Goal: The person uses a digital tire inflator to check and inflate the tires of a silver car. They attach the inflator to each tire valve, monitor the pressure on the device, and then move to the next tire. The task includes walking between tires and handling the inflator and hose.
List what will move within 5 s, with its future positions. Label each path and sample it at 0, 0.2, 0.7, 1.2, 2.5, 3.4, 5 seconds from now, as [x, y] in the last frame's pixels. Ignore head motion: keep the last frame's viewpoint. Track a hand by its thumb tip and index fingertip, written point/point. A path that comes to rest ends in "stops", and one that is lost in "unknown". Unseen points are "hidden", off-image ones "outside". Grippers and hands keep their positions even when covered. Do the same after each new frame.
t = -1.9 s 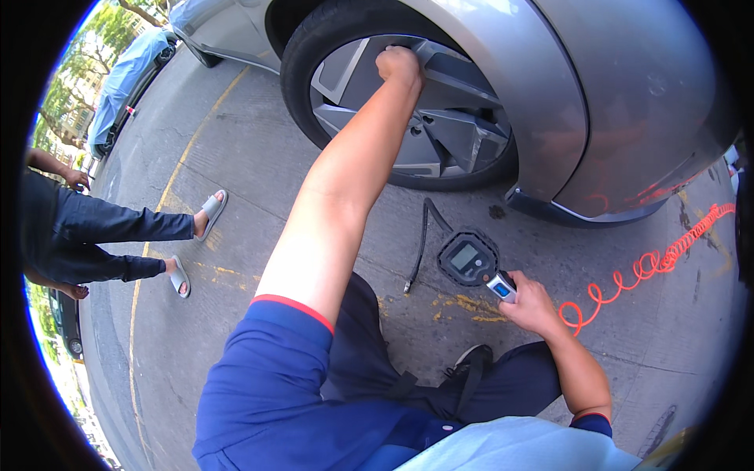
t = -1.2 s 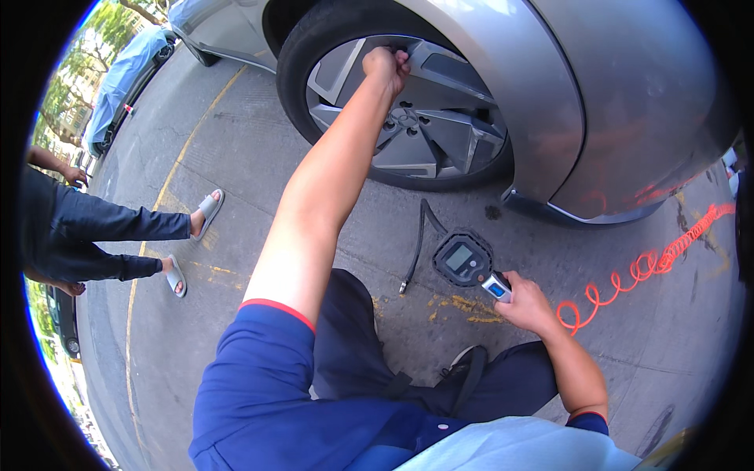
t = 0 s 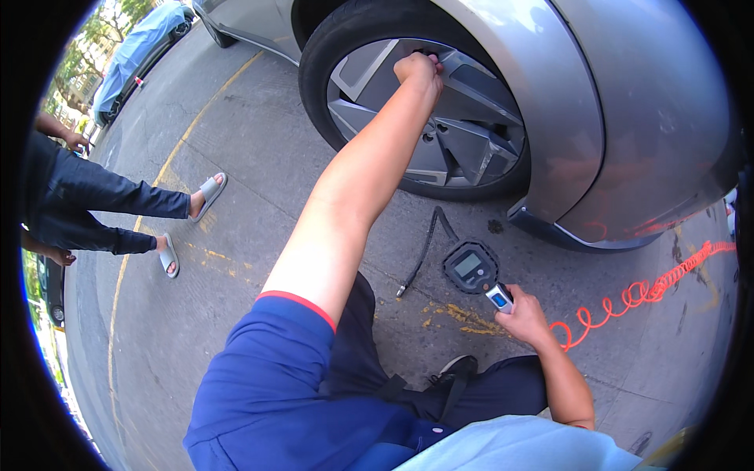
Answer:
digital tire inflator with short black hose: [471, 268] [471, 266] [471, 267] [469, 263] [478, 253] [534, 292] [509, 276]
orange coiled air hose: [637, 293] [637, 295] [634, 293] [634, 296] [633, 295] [634, 294] [607, 270]
left hand: [416, 55]/[424, 52] [422, 52]/[432, 56] [421, 50]/[429, 53] [425, 47]/[432, 60] [392, 179]/[400, 177] [358, 101]/[372, 111] [426, 58]/[419, 63]
right hand: [500, 312]/[506, 290] [501, 311]/[506, 290] [502, 311]/[507, 290] [500, 308]/[505, 287] [496, 303]/[500, 284] [519, 332]/[525, 319] [478, 319]/[494, 315]

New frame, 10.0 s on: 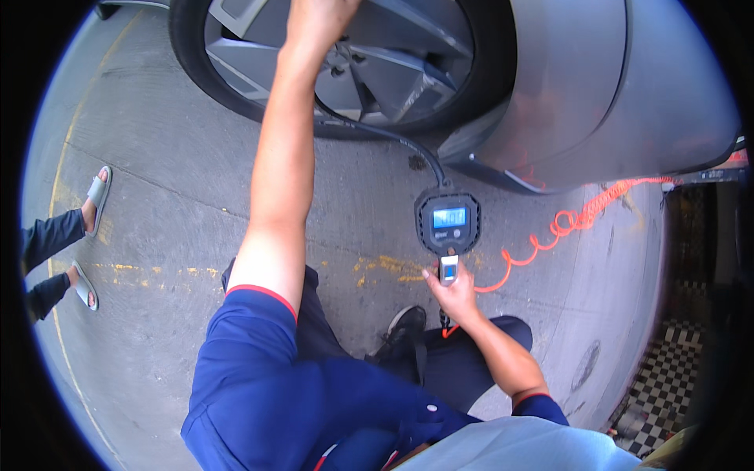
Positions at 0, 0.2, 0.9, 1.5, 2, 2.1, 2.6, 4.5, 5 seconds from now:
digital tire inflator with short black hose: [448, 221] [449, 222] [448, 222] [436, 220] [435, 219] [432, 217] [431, 212] stops
orange coiled air hose: [564, 223] [559, 223] [557, 222] [558, 224] [557, 223] [557, 223] [557, 224] [545, 223] [543, 225]
right hand: [425, 272]/[439, 265] [425, 273]/[439, 266] [421, 275]/[439, 263] [427, 282]/[430, 256] [420, 288]/[427, 260] [417, 290]/[424, 261] [420, 279]/[420, 262] [447, 279]/[427, 257] [444, 281]/[426, 258]

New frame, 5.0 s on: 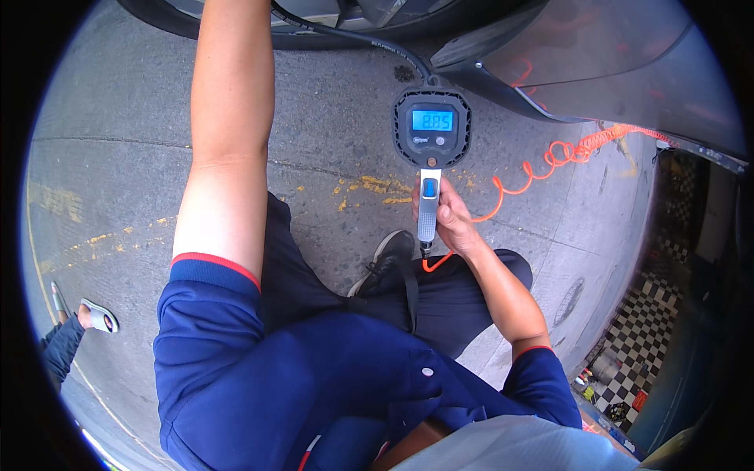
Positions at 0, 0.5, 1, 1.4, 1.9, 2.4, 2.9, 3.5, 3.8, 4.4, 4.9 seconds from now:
digital tire inflator with short black hose: [431, 127] [431, 128] [417, 139] [383, 155] [385, 145] [381, 150] [375, 153] [372, 155] [369, 155] stops
orange coiled air hose: [558, 154] [561, 154] [591, 164] [601, 175] [608, 180] stops
right hand: [442, 209]/[418, 180] [438, 210]/[418, 183] [435, 205]/[458, 177] [418, 217]/[440, 176] [420, 210]/[439, 172] [418, 213]/[437, 173] [417, 216]/[434, 175] [414, 217]/[433, 174] stops

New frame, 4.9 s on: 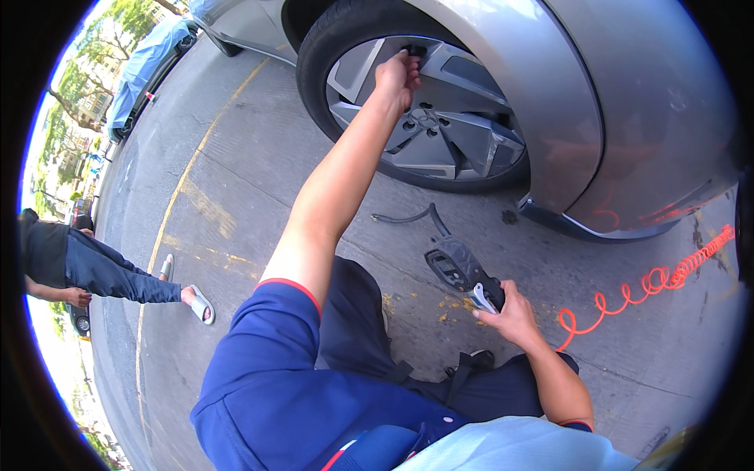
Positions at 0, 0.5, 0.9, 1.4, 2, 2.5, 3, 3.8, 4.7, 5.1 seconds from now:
digital tire inflator with short black hose: [455, 264] [453, 264] [458, 275] [475, 402] outside [189, 355] [186, 214] [148, 161] [139, 119] [146, 98]
orange coiled air hose: [656, 280] [656, 278] [666, 262] hidden hidden hidden hidden [119, 122] [117, 115] [126, 84]
left hand: [403, 50]/[413, 56] [411, 47]/[417, 53] [411, 82]/[413, 93] [213, 429]/[214, 430] [156, 438]/[161, 440] [102, 339]/[107, 341] [107, 303]/[109, 306] [99, 197]/[100, 200] [125, 115]/[126, 117] [126, 129]/[126, 130]
right hand: [478, 314]/[500, 288] [477, 312]/[499, 286] [476, 327]/[499, 298] outside/[559, 442] unknown

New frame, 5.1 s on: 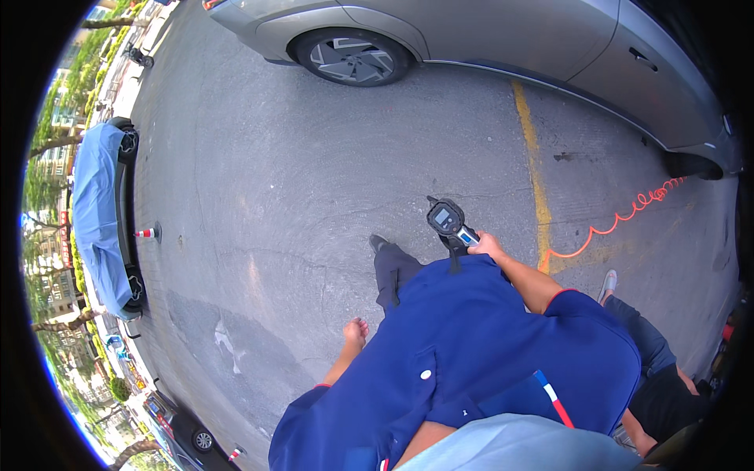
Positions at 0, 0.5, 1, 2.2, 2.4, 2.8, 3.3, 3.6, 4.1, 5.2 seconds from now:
digital tire inflator with short black hose: [445, 218] [361, 146] [367, 126] [394, 119] stops
orange coiled air hose: [630, 212] [541, 139] [486, 99] [457, 107] [459, 106] [460, 106] [458, 104] stops
left hand: [358, 314]/[361, 314] [290, 178]/[294, 181] [342, 106]/[344, 108] [321, 65]/[321, 64] stops
right hand: [470, 248]/[474, 235] [382, 169]/[393, 157] [386, 135]/[392, 128] [408, 127]/[412, 117] stops

